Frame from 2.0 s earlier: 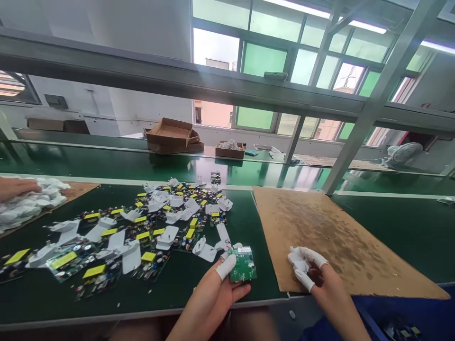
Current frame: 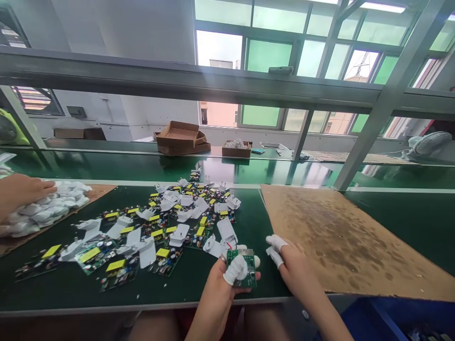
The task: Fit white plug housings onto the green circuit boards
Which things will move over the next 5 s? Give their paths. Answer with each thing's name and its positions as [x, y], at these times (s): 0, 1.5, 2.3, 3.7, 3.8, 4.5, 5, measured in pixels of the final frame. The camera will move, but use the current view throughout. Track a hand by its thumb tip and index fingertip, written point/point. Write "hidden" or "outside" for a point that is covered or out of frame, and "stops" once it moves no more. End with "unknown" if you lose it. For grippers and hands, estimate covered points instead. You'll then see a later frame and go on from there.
green circuit board with white plug: [242, 268] [236, 274] [233, 259] [239, 263] [239, 265] [254, 271] [260, 280]
large white putty pad: [240, 267] [242, 273] [234, 254] hidden hidden hidden hidden
small white putty piece: [271, 250] [274, 253] [275, 244] [243, 255] [242, 256] hidden hidden
left hand: [245, 254]/[245, 251] [247, 271]/[237, 252] [221, 261]/[219, 240] [240, 265]/[241, 247] [240, 266]/[240, 246] [242, 254]/[244, 243] [242, 239]/[241, 240]
right hand: [275, 251]/[267, 239] [245, 259]/[234, 251] [278, 246]/[270, 241] [256, 265]/[241, 246] [257, 266]/[240, 246] [249, 277]/[258, 242] [256, 287]/[265, 253]

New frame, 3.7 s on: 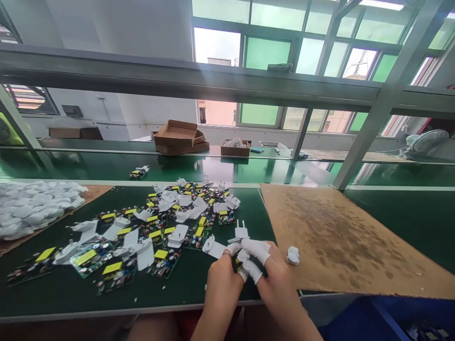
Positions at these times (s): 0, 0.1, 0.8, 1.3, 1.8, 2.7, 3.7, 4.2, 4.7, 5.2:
green circuit board with white plug: [239, 263] [237, 264] hidden hidden hidden hidden [152, 208] [236, 173] [222, 179] [222, 179]
green circuit board with white plug: [226, 217] [226, 217] [226, 217] [226, 217] [226, 217] [226, 217] [226, 217] [226, 217] [225, 222] [254, 224]
left hand: [240, 265]/[241, 247] [240, 266]/[240, 246] [243, 254]/[244, 244] [242, 239]/[241, 239] [248, 270]/[245, 261] [233, 283]/[240, 262] [219, 245]/[225, 226] unknown
right hand: [257, 266]/[241, 246] [257, 266]/[240, 246] [249, 277]/[259, 242] [256, 288]/[266, 253] [262, 283]/[258, 256] [248, 289]/[255, 248] [227, 247]/[222, 216] [248, 177]/[252, 175] [234, 205]/[237, 204] [259, 196]/[251, 195]

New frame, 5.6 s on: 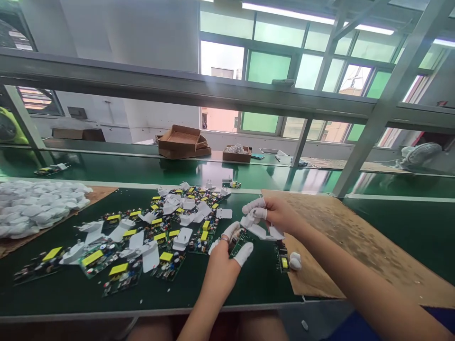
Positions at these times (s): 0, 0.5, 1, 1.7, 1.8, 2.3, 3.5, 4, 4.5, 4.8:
green circuit board with white plug: [238, 242] [234, 260] [247, 273] [230, 277] [234, 279] [242, 286] [240, 301] [243, 292] [236, 288] [239, 288]
green circuit board with white plug: [282, 258] [254, 237] stops
large white putty pad: [295, 261] [295, 263] [257, 270] [229, 274] [234, 276] [241, 283] [247, 294] [242, 285] [235, 286] [239, 281]
small white putty piece: hidden hidden hidden [280, 249] [272, 242] stops
left hand: [246, 243]/[237, 229] [223, 249]/[228, 242] [247, 258]/[243, 249] [232, 263]/[227, 255] [238, 264]/[231, 255] [239, 274]/[232, 258] [252, 297]/[238, 273] [241, 273]/[238, 266] [232, 263]/[238, 269] [230, 292]/[232, 270]
right hand: [254, 209]/[244, 209] [292, 254]/[281, 244] [269, 273]/[261, 267] [288, 259]/[284, 239] [281, 260]/[277, 236] [242, 279]/[237, 256] [248, 280]/[234, 270] [240, 290]/[233, 268] [280, 243]/[276, 233] [277, 254]/[272, 241]

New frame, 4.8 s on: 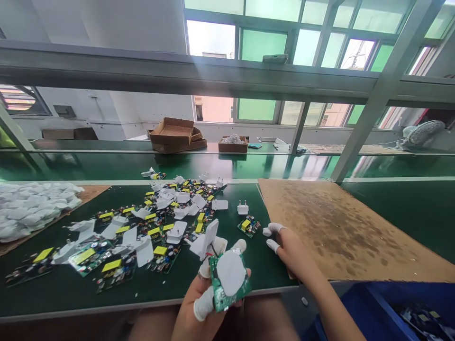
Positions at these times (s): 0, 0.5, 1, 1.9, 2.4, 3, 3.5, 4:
green circuit board with white plug: [230, 279] [237, 269] [232, 260] [233, 274] [246, 270] [248, 284] [247, 282] [247, 286]
small white putty piece: [267, 231] [268, 233] [244, 287] [229, 263] hidden hidden hidden hidden
left hand: [220, 284]/[223, 262] [247, 278]/[239, 264] [229, 269]/[234, 250] [234, 273]/[241, 250] [232, 262]/[233, 251] [226, 264]/[227, 263] [229, 269]/[235, 258] [230, 292]/[228, 261]
right hand: [273, 241]/[268, 229] [272, 238]/[266, 231] [239, 308]/[231, 276] [244, 269]/[228, 255] [241, 280]/[252, 245] [240, 298]/[255, 260] [244, 293]/[253, 260] [247, 308]/[254, 255]

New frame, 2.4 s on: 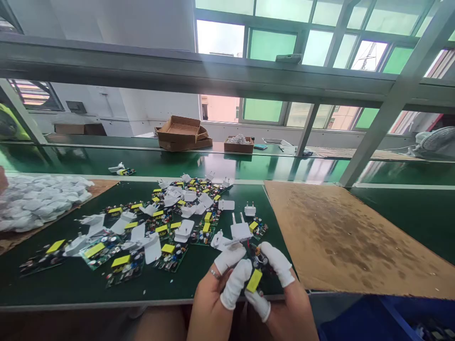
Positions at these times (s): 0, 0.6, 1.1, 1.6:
green circuit board with white plug: [257, 273] [259, 288] [259, 286] [262, 291]
left hand: [245, 264]/[243, 253] [234, 266]/[235, 265] [239, 271]/[244, 260] [244, 296]/[241, 263]
right hand: [250, 283]/[262, 248] [251, 302]/[270, 264] [256, 297]/[267, 263] [260, 314]/[268, 259]

